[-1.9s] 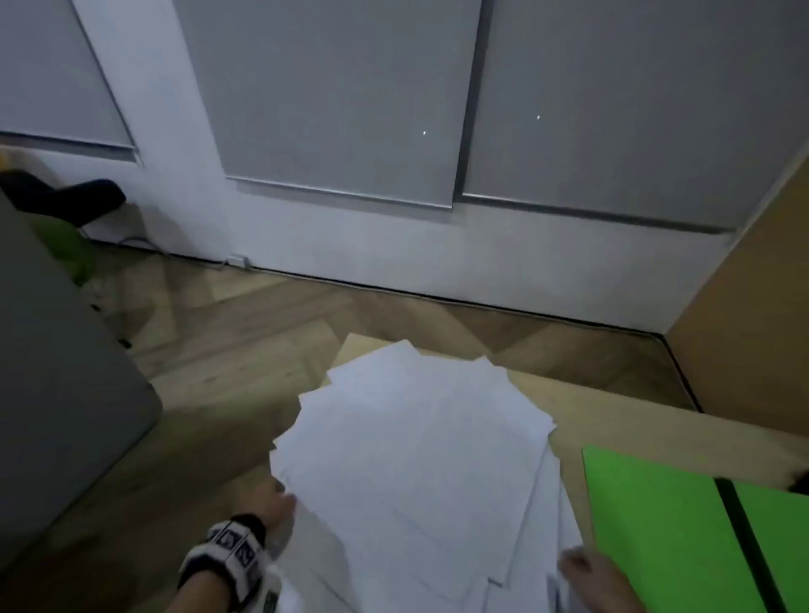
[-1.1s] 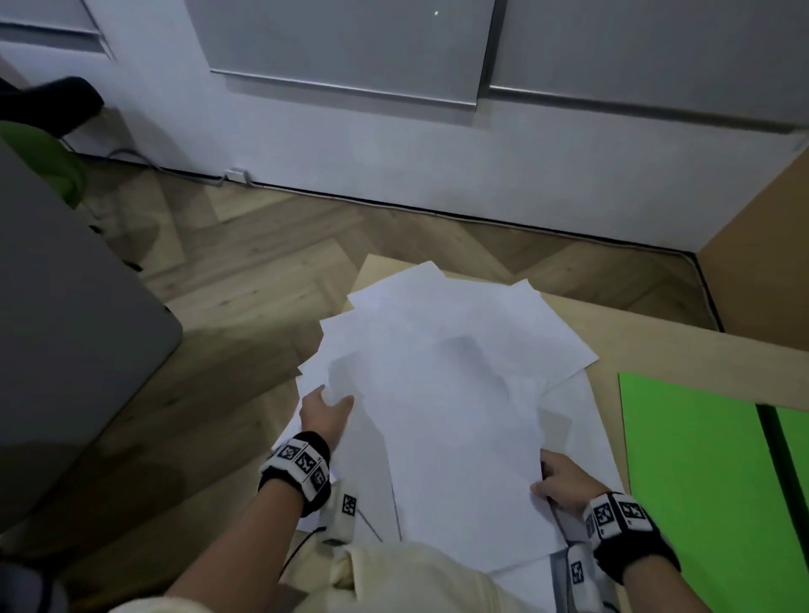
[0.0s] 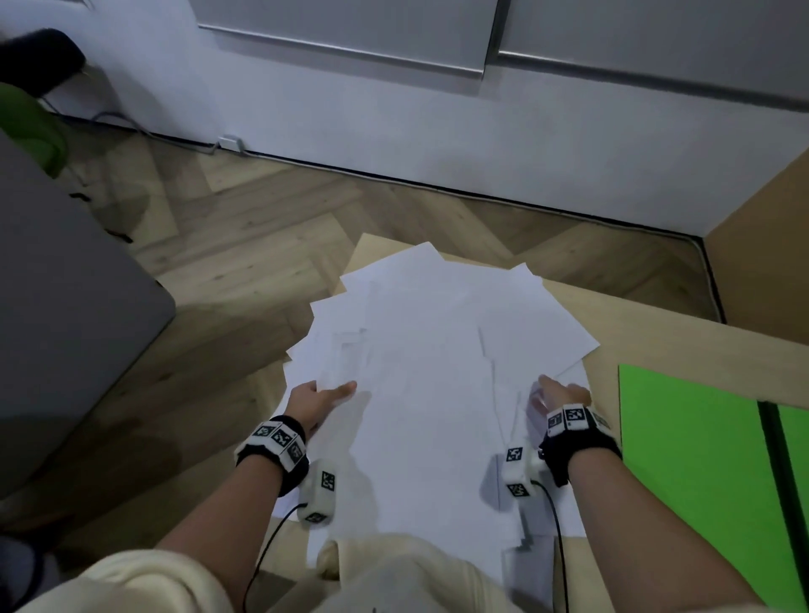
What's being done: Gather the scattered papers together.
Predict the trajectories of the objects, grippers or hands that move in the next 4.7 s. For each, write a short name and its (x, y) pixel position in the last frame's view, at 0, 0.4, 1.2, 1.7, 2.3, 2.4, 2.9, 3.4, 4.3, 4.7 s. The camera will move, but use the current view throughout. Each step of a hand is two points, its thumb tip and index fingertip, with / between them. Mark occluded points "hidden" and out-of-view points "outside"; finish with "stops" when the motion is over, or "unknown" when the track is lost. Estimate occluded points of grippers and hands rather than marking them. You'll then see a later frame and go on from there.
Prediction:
left hand: (358, 384)/(340, 391) (360, 397)/(345, 390) (308, 383)/(319, 379) (347, 396)/(341, 392) (376, 385)/(366, 379) (382, 379)/(374, 376) (366, 378)/(352, 374) (310, 394)/(296, 378) (365, 405)/(338, 393) (336, 413)/(327, 399)
right hand: (535, 387)/(556, 387) (513, 381)/(555, 393) (544, 425)/(593, 415) (520, 406)/(582, 417) (537, 422)/(557, 415) (541, 429)/(548, 432) (531, 442)/(548, 438) (517, 429)/(536, 430) (553, 456)/(600, 461) (549, 438)/(552, 436)

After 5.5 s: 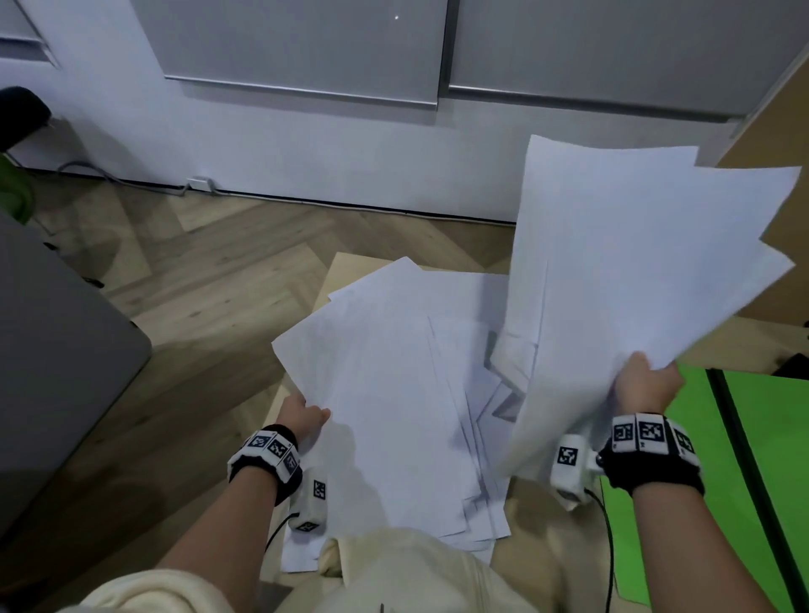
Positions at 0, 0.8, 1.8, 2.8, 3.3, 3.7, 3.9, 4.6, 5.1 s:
stack of white papers: (411, 398) (418, 406) (411, 417) (412, 412) (411, 405) (413, 413) (419, 411) (407, 413) (407, 407)
left hand: (328, 412)/(310, 409) (347, 400)/(336, 392) (339, 391)/(334, 398) (332, 413)/(323, 405) (347, 378)/(330, 385) (357, 373)/(335, 377) (350, 391)/(341, 393) (359, 397)/(339, 394) (354, 414)/(348, 403)
right hand: (639, 358)/(647, 348) (531, 415)/(539, 393) (510, 428)/(506, 421) (628, 342)/(626, 347) (526, 391)/(530, 382) (521, 393)/(518, 381) (527, 400)/(513, 367) (484, 403)/(495, 390) (462, 417)/(498, 395)

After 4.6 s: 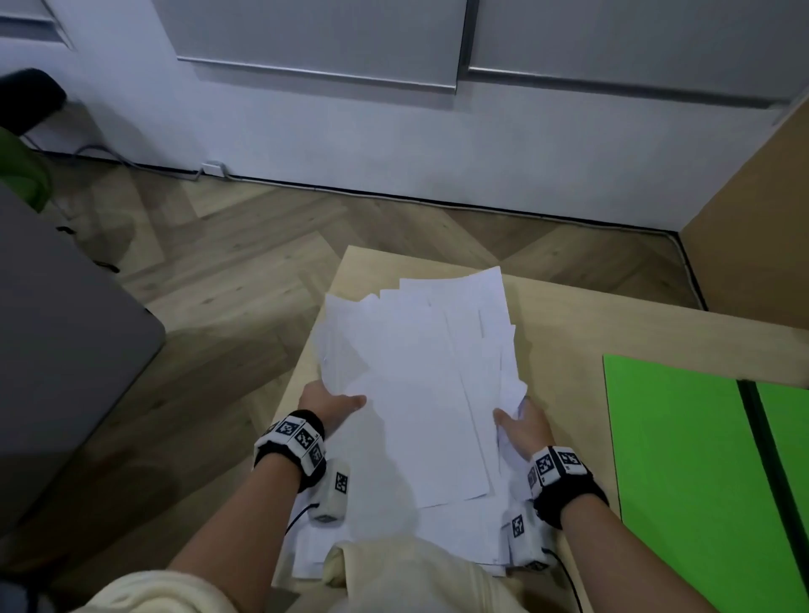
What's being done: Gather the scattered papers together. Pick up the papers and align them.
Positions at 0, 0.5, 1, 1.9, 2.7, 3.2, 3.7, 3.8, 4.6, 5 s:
stack of white papers: (417, 417) (417, 412) (427, 424) (423, 421) (434, 385) (450, 340) (479, 282) (468, 289) (472, 312) (465, 304)
left hand: (368, 400)/(348, 395) (363, 419)/(357, 405) (368, 398)/(337, 410) (382, 409)/(360, 400) (381, 405)/(372, 407) (390, 363)/(390, 344) (395, 320)/(391, 281) (407, 318)/(392, 279) (404, 336)/(401, 294) (415, 307)/(398, 244)
right hand: (497, 410)/(509, 396) (474, 425)/(512, 401) (498, 406)/(511, 410) (468, 442)/(475, 426) (500, 419)/(507, 393) (515, 386)/(524, 365) (533, 326)/(553, 312) (521, 342)/(534, 324) (539, 353)/(550, 322) (521, 334)/(530, 289)

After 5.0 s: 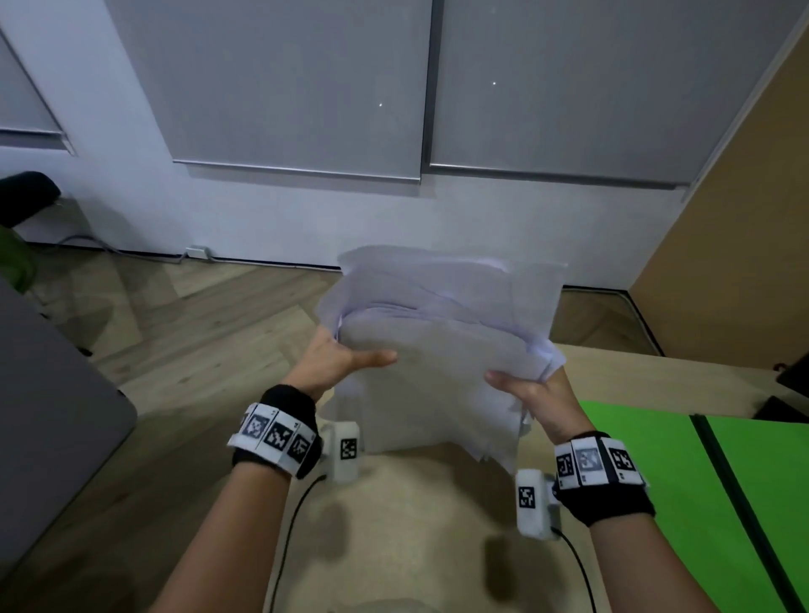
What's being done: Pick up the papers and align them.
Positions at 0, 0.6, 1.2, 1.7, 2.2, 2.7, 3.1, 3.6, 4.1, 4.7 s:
stack of white papers: (439, 354) (443, 359) (448, 353) (452, 355) (448, 359) (460, 388) (451, 355) (458, 377) (469, 384) (455, 384)
left hand: (397, 359)/(379, 307) (399, 379)/(391, 340) (401, 349)/(387, 322) (407, 355)/(398, 333) (401, 342)/(397, 313) (395, 358)/(398, 342) (389, 354)/(390, 338) (416, 385)/(408, 373) (418, 300)/(404, 319) (393, 306)/(397, 322)
right hand: (488, 377)/(491, 339) (516, 389)/(497, 348) (540, 388)/(537, 377) (506, 434)/(519, 372) (501, 358)/(508, 343) (507, 403)/(509, 388) (521, 393)/(520, 393) (495, 400)/(502, 392) (543, 358)/(520, 351) (548, 329)/(549, 338)

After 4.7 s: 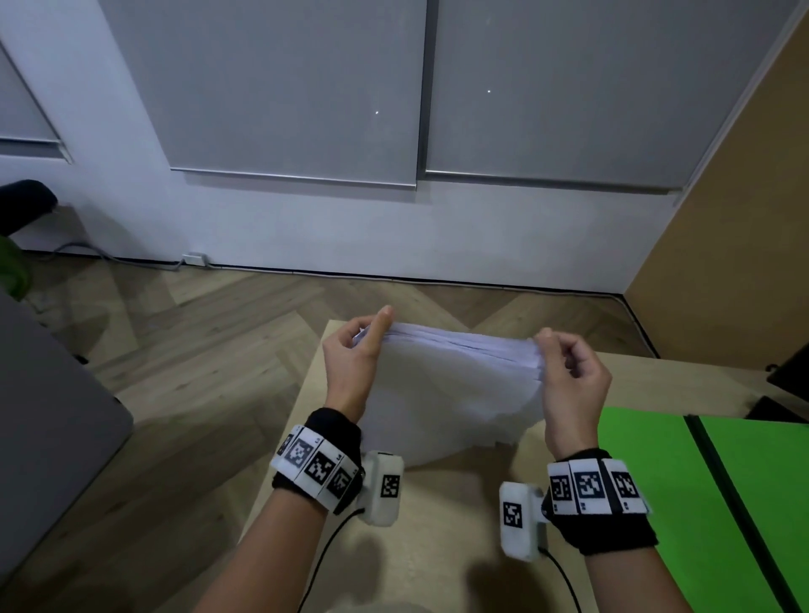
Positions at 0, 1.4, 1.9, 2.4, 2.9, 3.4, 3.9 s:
stack of white papers: (451, 386) (470, 511) (475, 514) (448, 453) (435, 384) (438, 450) (425, 491)
left hand: (390, 310)/(394, 325) (385, 485)/(375, 475) (399, 492)/(396, 476) (350, 402)/(359, 412) (247, 443)/(243, 447) (298, 441)/(279, 440) (346, 475)/(309, 446)
right hand: (541, 331)/(542, 340) (511, 430)/(501, 423) (500, 449)/(494, 443) (525, 394)/(513, 374) (558, 397)/(556, 376) (534, 523)/(528, 489) (525, 540)/(503, 514)

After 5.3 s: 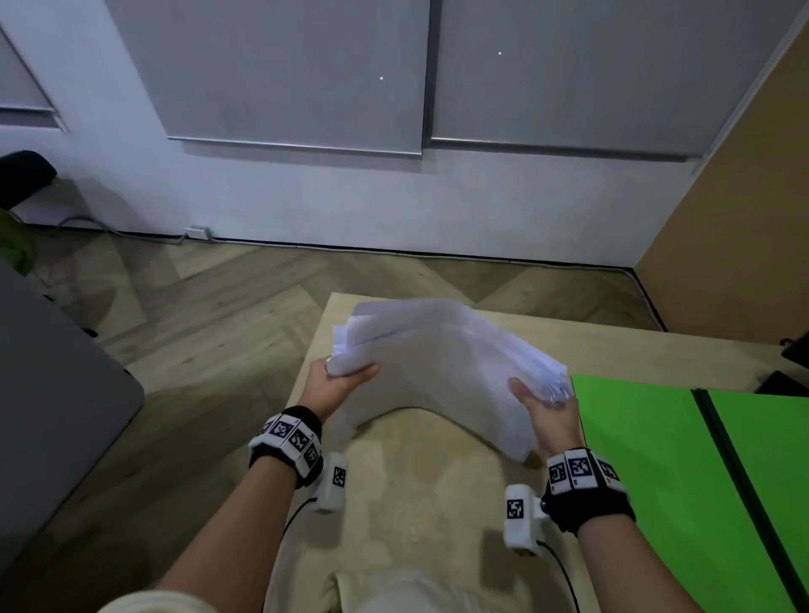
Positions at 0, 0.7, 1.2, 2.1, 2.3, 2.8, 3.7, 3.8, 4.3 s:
stack of white papers: (445, 364) (445, 364) (456, 362) (444, 374) (448, 374) (441, 378) (460, 336) (464, 304) (438, 373)
left hand: (378, 370)/(370, 357) (374, 304)/(335, 314) (381, 289)/(339, 308) (375, 361)/(352, 326) (383, 358)/(368, 336) (380, 333)/(366, 334) (374, 284)/(365, 266) (356, 270)/(359, 248) (386, 320)/(394, 322)
right hand: (510, 380)/(529, 377) (546, 351)/(532, 366) (510, 389)/(530, 368) (524, 360)/(518, 354) (539, 348)/(532, 354) (531, 365)/(535, 376) (526, 324)/(517, 313) (540, 308)/(528, 299) (507, 328)/(485, 328)

